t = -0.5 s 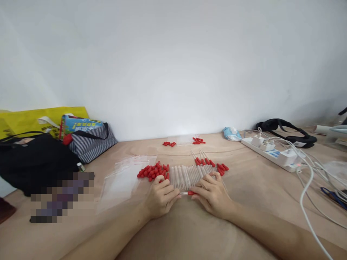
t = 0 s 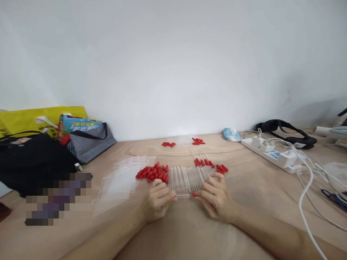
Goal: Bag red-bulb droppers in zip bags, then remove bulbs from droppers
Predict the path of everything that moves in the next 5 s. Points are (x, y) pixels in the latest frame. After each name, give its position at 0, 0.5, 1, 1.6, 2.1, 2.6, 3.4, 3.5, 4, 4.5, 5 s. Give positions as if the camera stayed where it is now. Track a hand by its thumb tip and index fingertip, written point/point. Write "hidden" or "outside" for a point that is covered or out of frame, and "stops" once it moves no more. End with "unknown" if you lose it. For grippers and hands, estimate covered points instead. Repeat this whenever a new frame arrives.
red rubber bulb: (195, 195) (223, 158) (223, 166) hidden hidden hidden hidden hidden hidden hidden hidden
clear glass dropper tube: (182, 196) (184, 168) (194, 178) hidden hidden hidden hidden hidden hidden hidden hidden
red rubber bulb: (211, 164) (211, 164) (211, 164) (211, 164) (213, 161) (200, 183) (207, 181) (212, 170) (224, 158) (223, 164) hidden
clear glass dropper tube: (206, 157) (206, 157) (206, 157) (206, 157) (209, 155) (184, 183) (178, 183) (174, 180) (186, 165) (193, 179) hidden
left hand: (172, 194)/(173, 196) (181, 175)/(184, 174) (199, 183)/(196, 187) (180, 190)/(181, 186) (178, 188)/(180, 189) (178, 187)/(181, 175) (173, 185)/(173, 189) (169, 182)/(172, 184) (181, 171)/(188, 171) (195, 183)/(196, 185) (191, 190)/(192, 186)
right hand: (200, 195)/(197, 196) (224, 160)/(224, 159) (217, 167)/(222, 170) (213, 159)/(215, 163) (210, 157)/(213, 163) (199, 185)/(199, 186) (206, 182)/(203, 184) (210, 173)/(206, 172) (223, 159)/(224, 160) (215, 163)/(218, 166) (210, 172)/(211, 168)

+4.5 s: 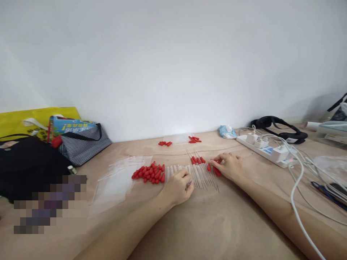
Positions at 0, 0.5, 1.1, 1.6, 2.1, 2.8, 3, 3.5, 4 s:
red rubber bulb: (203, 160) (203, 160) (203, 160) (203, 160) (202, 154) (178, 180) (176, 183) (150, 188) (134, 184)
clear glass dropper tube: (198, 153) (198, 153) (198, 153) (198, 153) (198, 149) (186, 180) (187, 182) (203, 180) (197, 174)
left hand: (191, 182)/(193, 183) (187, 188)/(188, 184) (180, 187)/(181, 190) (180, 187)/(181, 189) (178, 186)/(182, 180) (178, 183)/(180, 180) (177, 184)/(179, 181) (154, 188)/(155, 192) (131, 186)/(134, 184)
right hand: (210, 161)/(214, 164) (206, 170)/(207, 166) (216, 158)/(216, 162) (204, 153)/(207, 157) (198, 150)/(202, 155) (183, 181)/(183, 180) (192, 183)/(190, 182) (208, 183)/(206, 187) (197, 170)/(195, 173)

